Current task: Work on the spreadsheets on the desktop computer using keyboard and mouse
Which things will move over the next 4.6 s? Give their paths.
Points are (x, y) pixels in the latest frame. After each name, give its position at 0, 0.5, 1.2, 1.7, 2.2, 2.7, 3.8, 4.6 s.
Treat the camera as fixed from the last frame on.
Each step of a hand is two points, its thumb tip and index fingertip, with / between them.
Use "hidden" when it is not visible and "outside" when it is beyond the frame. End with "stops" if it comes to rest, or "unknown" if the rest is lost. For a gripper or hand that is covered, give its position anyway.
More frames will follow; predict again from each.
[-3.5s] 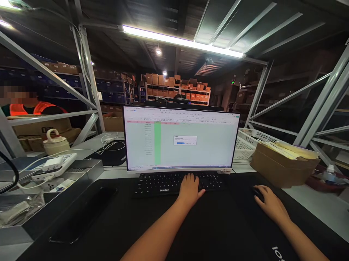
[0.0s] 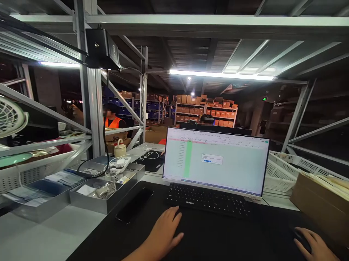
left hand: (180, 234)/(183, 216) (178, 226)/(179, 211) (174, 220)/(173, 206) (176, 220)/(172, 206) (177, 220)/(171, 206) (176, 220)/(171, 206) stops

